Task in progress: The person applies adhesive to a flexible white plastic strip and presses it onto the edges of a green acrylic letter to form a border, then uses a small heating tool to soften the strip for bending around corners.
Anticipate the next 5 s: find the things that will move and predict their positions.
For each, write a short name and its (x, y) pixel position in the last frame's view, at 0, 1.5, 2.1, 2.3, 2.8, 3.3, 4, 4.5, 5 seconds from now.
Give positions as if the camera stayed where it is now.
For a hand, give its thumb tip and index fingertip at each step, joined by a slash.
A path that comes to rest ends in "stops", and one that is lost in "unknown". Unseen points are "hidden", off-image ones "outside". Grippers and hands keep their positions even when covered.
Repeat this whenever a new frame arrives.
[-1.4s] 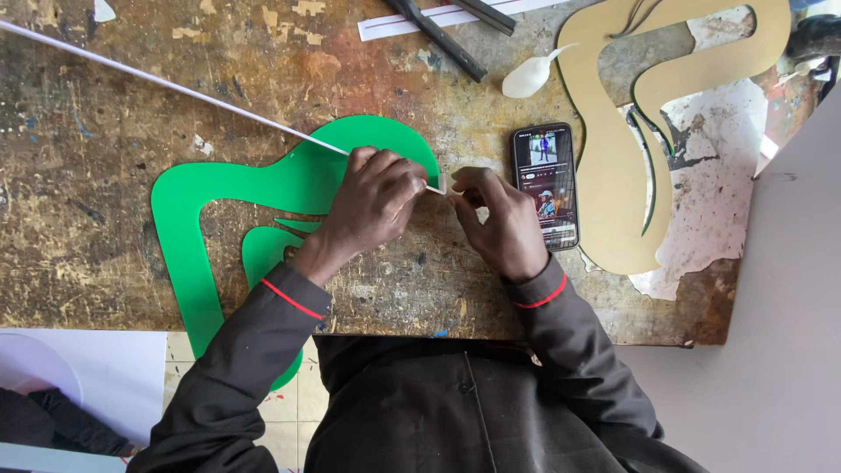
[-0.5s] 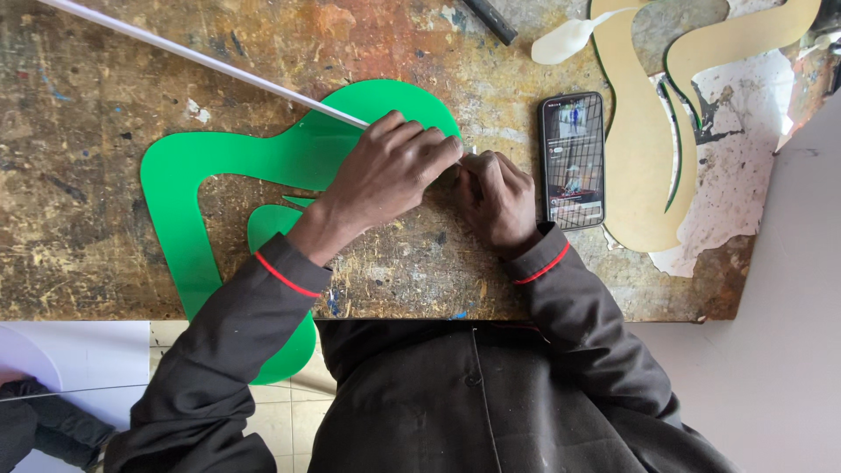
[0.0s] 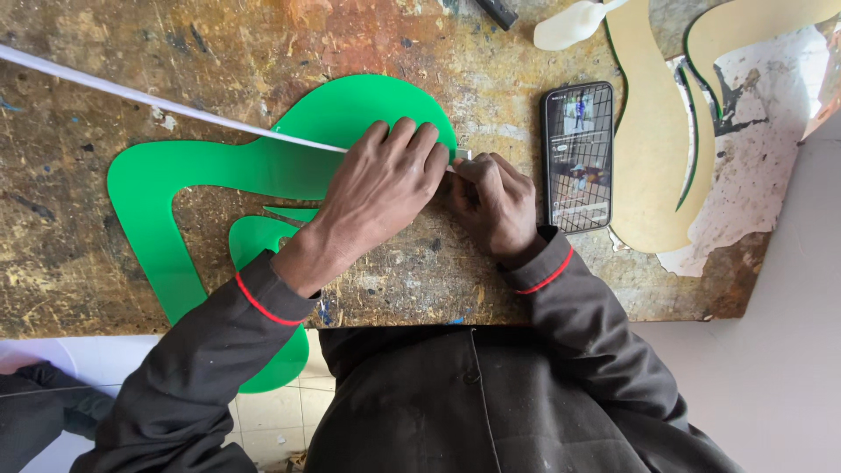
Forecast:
white plastic strip: (226, 122) (244, 127) (251, 148) (253, 163) (237, 162) (238, 161) (213, 163) (199, 146) (222, 185)
left hand: (425, 156)/(422, 170) (430, 149)/(423, 159) (439, 159)/(425, 168) (445, 159)/(426, 170) (448, 162)/(426, 171) (448, 163)/(427, 168) (433, 165)/(429, 171) (421, 165)/(419, 164) (407, 175)/(404, 182)
right hand: (460, 169)/(459, 170) (455, 160)/(457, 136) (459, 159)/(456, 136) (459, 159)/(456, 136) (461, 163)/(457, 135) (459, 162)/(459, 134) (462, 163)/(459, 134) (449, 167)/(452, 144) (448, 165)/(450, 143)

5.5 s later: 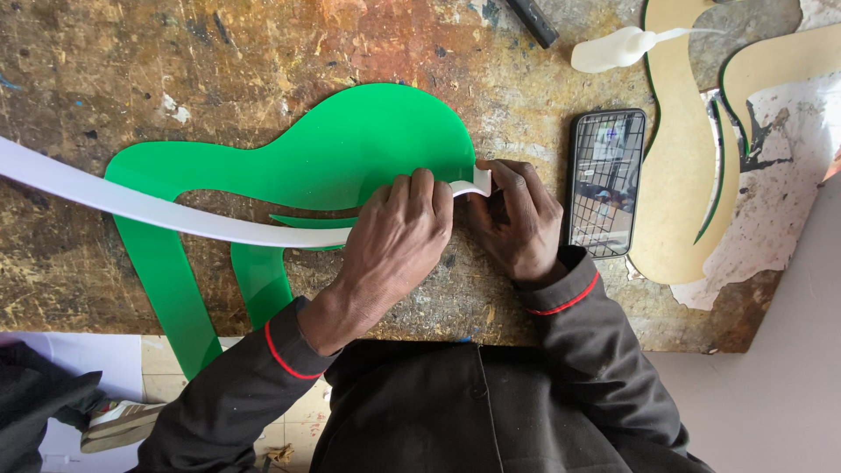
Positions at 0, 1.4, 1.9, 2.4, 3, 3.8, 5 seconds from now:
white plastic strip: (243, 233) (264, 255) (266, 257) (255, 256) (251, 236) (253, 233) (260, 246)
green acrylic letter: (273, 175) (286, 175) (285, 178) (283, 172) (287, 129) stops
right hand: (472, 186)/(479, 166) (472, 189)/(478, 163) (475, 187)/(478, 164) (478, 194)/(484, 176) (464, 208)/(480, 190) (489, 188)/(476, 186) (478, 199)/(479, 192)

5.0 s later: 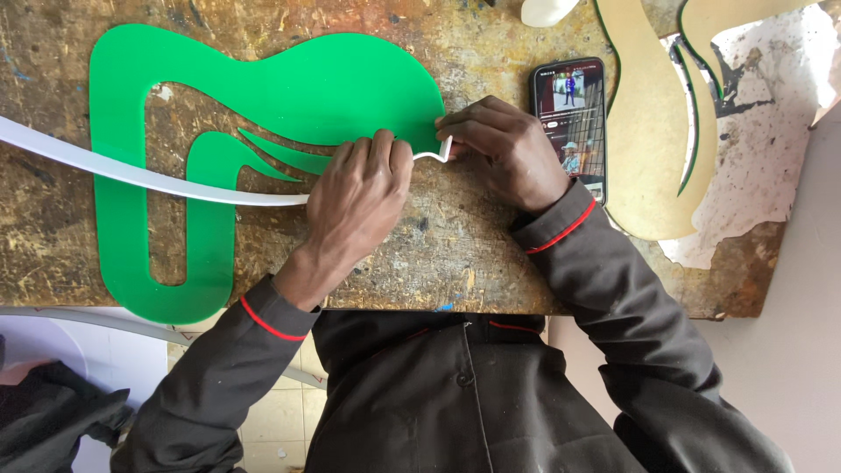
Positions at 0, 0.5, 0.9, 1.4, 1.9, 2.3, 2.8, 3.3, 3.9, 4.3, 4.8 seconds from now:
white plastic strip: (226, 196) (199, 200) (197, 199) (192, 199) (186, 200) (191, 208) (190, 209) (191, 210) (192, 212) (199, 205) (210, 191)
green acrylic letter: (260, 95) (238, 103) stops
white glue bottle: (547, 11) (547, 11) (547, 11) (547, 11) (547, 11) (547, 11) (547, 11) (547, 11) (547, 11) (525, 33) (488, 72)
left hand: (392, 161)/(389, 172) (365, 194)/(360, 203) (364, 185)/(363, 196) (361, 189)/(361, 197) (370, 192)/(363, 203) (379, 189)/(367, 203) (382, 193)/(372, 200) (380, 188)/(373, 197) (368, 183)/(371, 203) (378, 181)/(373, 203) (380, 174)/(371, 204)
right hand: (436, 145)/(437, 139) (409, 179)/(412, 178) (406, 181)/(412, 178) (404, 178)/(407, 177) (403, 182)/(406, 177) (405, 179)/(411, 178) (408, 180)/(410, 177) (413, 180)/(409, 173) (559, 53)/(605, 18) unknown

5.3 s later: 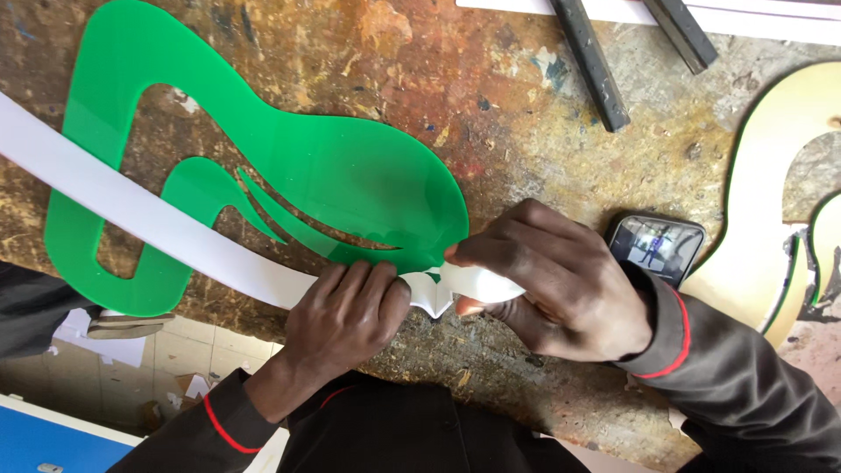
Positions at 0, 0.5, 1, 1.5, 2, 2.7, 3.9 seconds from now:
white plastic strip: (217, 256) (225, 262) (237, 264) (248, 268) (250, 268) (252, 271) (151, 292)
white glue bottle: (481, 282) (475, 294) (478, 293) (475, 296) (487, 300) (564, 216) (734, 135)
right hand: (498, 283)/(456, 253) (497, 291)/(451, 274) (510, 288)/(457, 272) (482, 300)/(449, 275) (507, 295)/(462, 280) (534, 255)/(583, 181) (432, 340)/(451, 318)

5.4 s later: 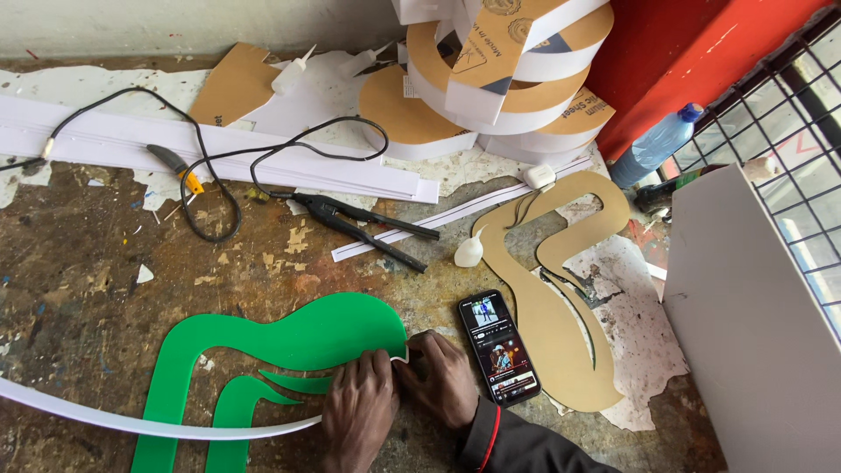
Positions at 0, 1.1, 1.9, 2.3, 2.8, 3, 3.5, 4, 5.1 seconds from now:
white plastic strip: (204, 434) (319, 419) (238, 422) (246, 417) (242, 419) (246, 416) (255, 414) (259, 414) (239, 420)
right hand: (393, 361)/(408, 349) (402, 361)/(419, 351) (397, 361)/(408, 342) (397, 357)/(409, 341) (410, 351)/(407, 343) (413, 355)/(406, 340) (412, 361)/(407, 339) (414, 352)/(403, 341) (397, 350)/(394, 362)

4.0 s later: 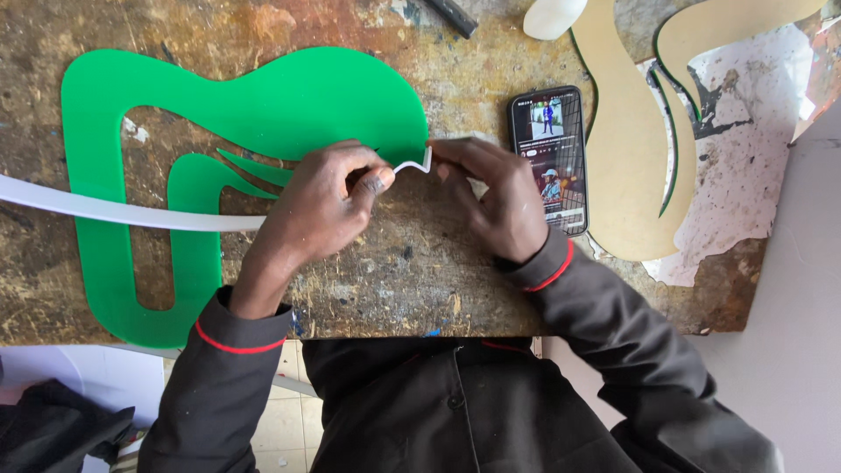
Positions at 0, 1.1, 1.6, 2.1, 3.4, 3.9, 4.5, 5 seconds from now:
white plastic strip: (213, 222) (187, 223) (174, 225) (115, 230) (115, 229) (140, 227) (169, 213) (197, 205)
left hand: (386, 169)/(390, 187) (387, 170)/(370, 196) (385, 171)/(377, 193) (390, 172)/(394, 156) (385, 175)/(384, 167) (381, 176)/(385, 169) (388, 177)/(388, 170) (376, 160)/(368, 167)
right hand: (440, 168)/(425, 148) (414, 159)/(406, 173) (423, 153)/(411, 170) (412, 162)/(408, 161) (449, 206)/(440, 203) (417, 276)/(438, 280) (448, 177)/(457, 169) (426, 183)/(450, 171)

